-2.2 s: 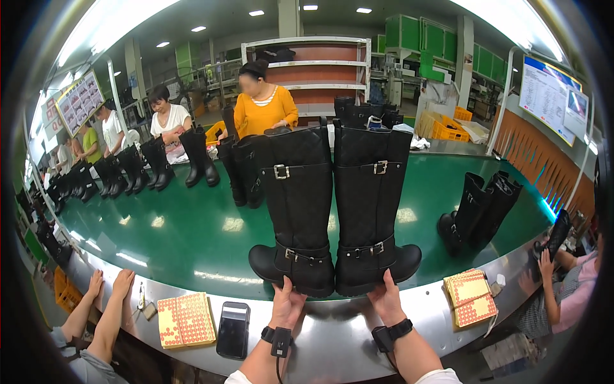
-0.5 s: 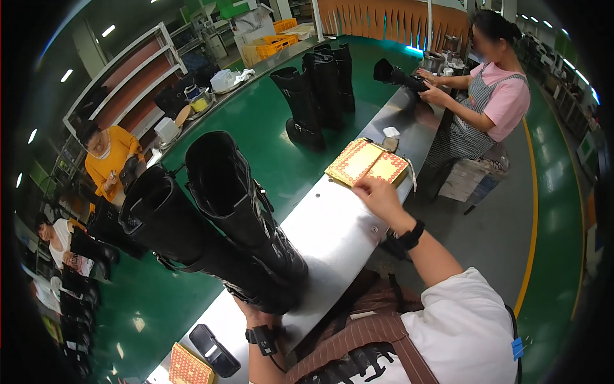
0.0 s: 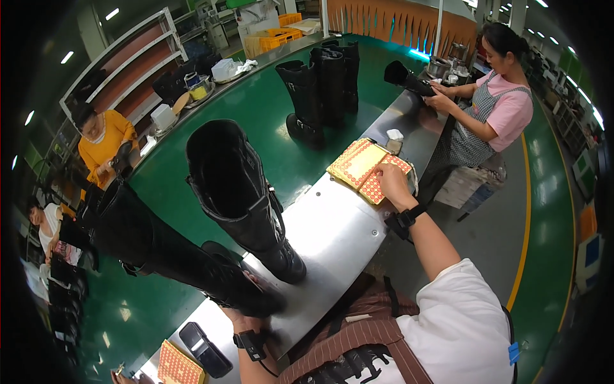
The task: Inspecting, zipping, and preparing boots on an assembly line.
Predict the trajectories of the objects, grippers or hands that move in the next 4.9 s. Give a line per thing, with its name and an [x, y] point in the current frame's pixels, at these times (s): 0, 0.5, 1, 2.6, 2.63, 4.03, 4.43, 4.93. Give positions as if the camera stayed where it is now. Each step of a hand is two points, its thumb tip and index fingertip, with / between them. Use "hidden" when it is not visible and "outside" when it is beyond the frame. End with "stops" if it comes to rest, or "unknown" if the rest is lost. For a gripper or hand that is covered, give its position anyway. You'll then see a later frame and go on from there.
tall black buckled boot: [173, 252] [175, 248] [207, 234] [168, 213] [149, 211] [138, 177] stops
tall black buckled boot: [245, 204] [245, 204] [245, 204] [189, 199] [187, 189] [149, 162] stops
tall black buckled boot: [302, 104] [302, 104] [302, 104] [302, 104] [302, 104] [302, 104] [297, 115] [221, 223]
tall black buckled boot: [330, 88] [330, 88] [330, 88] [330, 88] [330, 88] [330, 88] [322, 104] [236, 236]
small round red sticker: hidden hidden hidden [106, 111] [106, 100] [99, 148] stops
left hand: [208, 285]/[238, 270] [213, 281]/[238, 271] [218, 277]/[235, 259] [218, 274]/[235, 256] [216, 276]/[233, 259] [219, 279]/[226, 273] [225, 275]/[228, 270] [275, 281]/[211, 249]
right hand: [381, 174]/[379, 172] [379, 176]/[379, 171] [380, 144]/[385, 143] [139, 145]/[143, 125] [133, 133]/[138, 114] [297, 102]/[304, 72] [307, 97]/[323, 80] [232, 200]/[268, 156]

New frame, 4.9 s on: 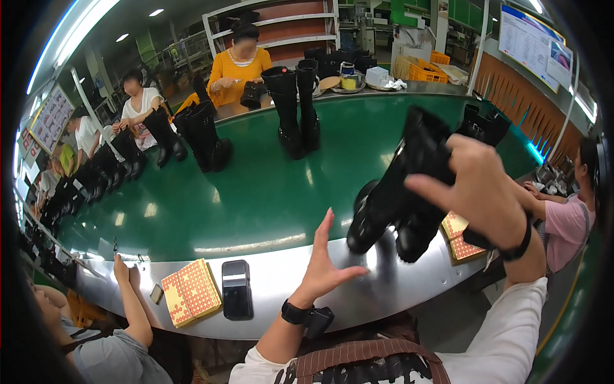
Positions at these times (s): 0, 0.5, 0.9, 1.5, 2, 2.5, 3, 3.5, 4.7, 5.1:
tall black buckled boot: [386, 197] [334, 234] [318, 236] [322, 285] [312, 248] [297, 243] [305, 243] [277, 249] [291, 246] [291, 246]
tall black buckled boot: [422, 211] [428, 245] [426, 235] stops
left hand: [367, 269]/[331, 212] [357, 276]/[351, 257] [341, 278]/[329, 250] [329, 358]/[345, 338] [305, 295]/[307, 278] [327, 297]/[319, 286] [317, 295]/[313, 288] [314, 297]/[298, 285] [392, 236]/[395, 217] [380, 282]/[374, 273]
right hand: [417, 186]/[450, 173] [399, 296]/[431, 250] [402, 264]/[407, 253] [355, 271]/[363, 229] [336, 259]/[329, 251] [329, 290]/[335, 292] [331, 278]/[331, 294] [384, 335]/[396, 306] [442, 202]/[451, 201] [415, 298]/[413, 272]

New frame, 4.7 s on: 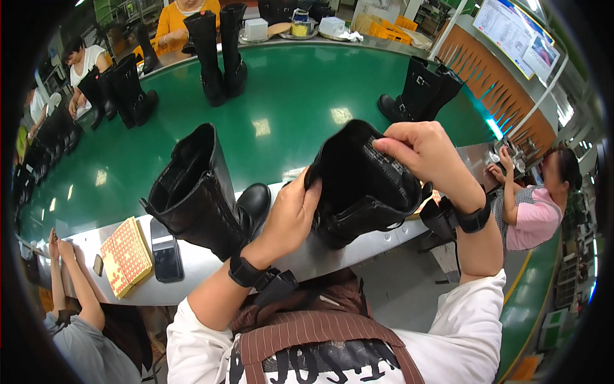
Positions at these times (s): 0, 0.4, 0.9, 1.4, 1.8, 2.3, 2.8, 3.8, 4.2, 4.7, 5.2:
tall black buckled boot: [206, 197] [206, 197] [206, 197] [206, 197] [203, 197] [183, 169] [267, 222] [229, 127] [217, 114] [223, 116] [222, 114]
tall black buckled boot: [363, 184] [368, 185] [368, 183] [359, 181] [346, 179] [359, 156] [336, 220] [279, 119] [280, 106] stops
left hand: [318, 183]/[322, 161] [313, 237]/[306, 226] [323, 235]/[321, 250] [334, 223]/[346, 241] [245, 260]/[227, 237] [247, 183]/[243, 166] [213, 178]/[247, 170] [223, 175]/[245, 167] [207, 173]/[226, 162] stops
right hand: [379, 145]/[391, 145] [354, 256]/[350, 226] [331, 243]/[335, 224] [324, 250]/[330, 218] [313, 247]/[316, 218] [293, 185]/[291, 167] [310, 203]/[301, 196] [300, 156]/[277, 157] [309, 155]/[297, 149] stops

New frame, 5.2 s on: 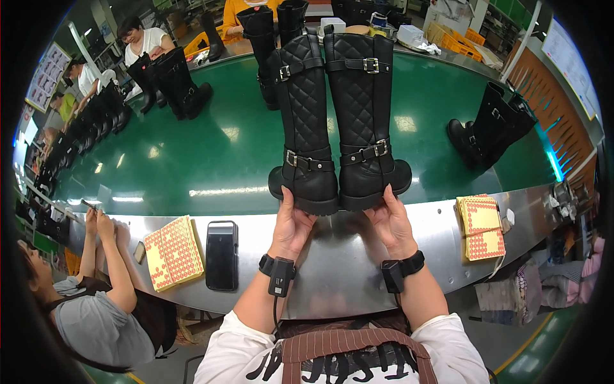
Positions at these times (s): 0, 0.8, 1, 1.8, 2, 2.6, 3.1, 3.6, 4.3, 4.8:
tall black buckled boot: [304, 127] [299, 126] [298, 127] [300, 124] [299, 127] [301, 120] [303, 126] [318, 162] [264, 159] [275, 164]
tall black buckled boot: [363, 123] [372, 113] [374, 111] [368, 116] [366, 120] [366, 112] [391, 116] [436, 234] stops
left hand: [282, 188]/[300, 177] [285, 191]/[285, 177] [285, 190]/[283, 176] [288, 188]/[282, 177] [285, 189]/[282, 179] [287, 185]/[284, 175] [287, 197]/[291, 178] [310, 197]/[341, 197] [295, 203]/[317, 213] [295, 208]/[320, 220]
right hand: [388, 186]/[377, 176] [389, 190]/[382, 176] [386, 189]/[383, 174] [384, 188]/[381, 176] [383, 189]/[381, 179] [387, 185]/[382, 174] [395, 196]/[388, 174] [395, 208]/[399, 201] [477, 243]/[481, 242] [474, 245]/[480, 244]

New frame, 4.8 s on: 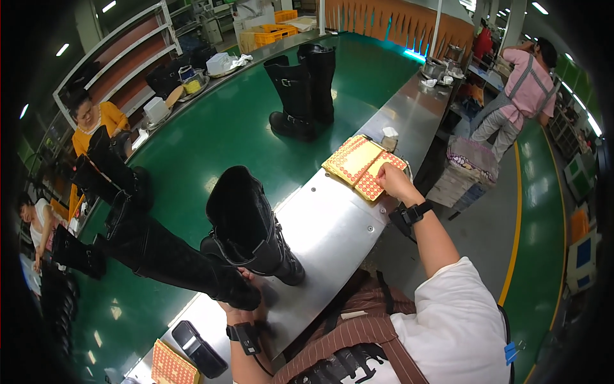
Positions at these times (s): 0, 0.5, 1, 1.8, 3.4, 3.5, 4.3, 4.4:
tall black buckled boot: [178, 257] [185, 247] [189, 244] [192, 240] [246, 223] [249, 222] [160, 191] [152, 189]
tall black buckled boot: [251, 228] [251, 228] [251, 228] [251, 228] [251, 228] [251, 228] [192, 200] [181, 194]
small round red sticker: hidden hidden hidden hidden [270, 196] [281, 195] [63, 190] [63, 190]
small round red sticker: hidden hidden hidden hidden [266, 198] [277, 197] [119, 131] [116, 130]
left hand: [211, 277]/[235, 272] [210, 273]/[237, 268] [207, 271]/[235, 263] [205, 270]/[238, 263] [211, 262]/[235, 242] [211, 262]/[236, 241] [192, 273]/[207, 255] [189, 276]/[202, 258]
right hand: [376, 182]/[381, 176] [376, 180]/[381, 174] [377, 179]/[382, 174] [375, 181]/[380, 174] [294, 240]/[236, 154] [297, 236]/[244, 147] [160, 164]/[158, 133] [152, 159]/[150, 128]

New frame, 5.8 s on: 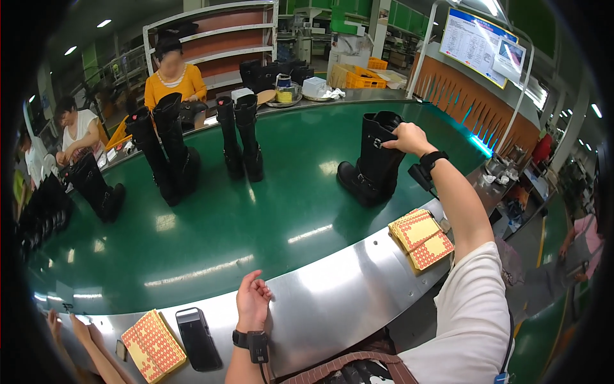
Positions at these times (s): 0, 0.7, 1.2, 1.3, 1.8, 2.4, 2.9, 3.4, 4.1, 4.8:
tall black buckled boot: [369, 161] [248, 264] [264, 311] [264, 311] [271, 365] [244, 296] [235, 281] [236, 289] [233, 285] [233, 285]
tall black buckled boot: [390, 163] [364, 255] [398, 237] stops
left hand: [251, 274]/[259, 272] [276, 296]/[244, 267] [259, 353]/[159, 319] [278, 342]/[205, 305] outside [259, 330]/[170, 332] [283, 331]/[270, 321] [284, 328]/[264, 318] [352, 289]/[344, 281] [391, 262]/[391, 291]
right hand: [384, 145]/[397, 139] [391, 243]/[381, 204] [434, 263]/[448, 241] [395, 315]/[398, 280] [266, 298]/[275, 299] [307, 304]/[311, 294] [285, 321]/[292, 331] [317, 328]/[319, 317] [387, 265]/[406, 224] [368, 287]/[370, 270]

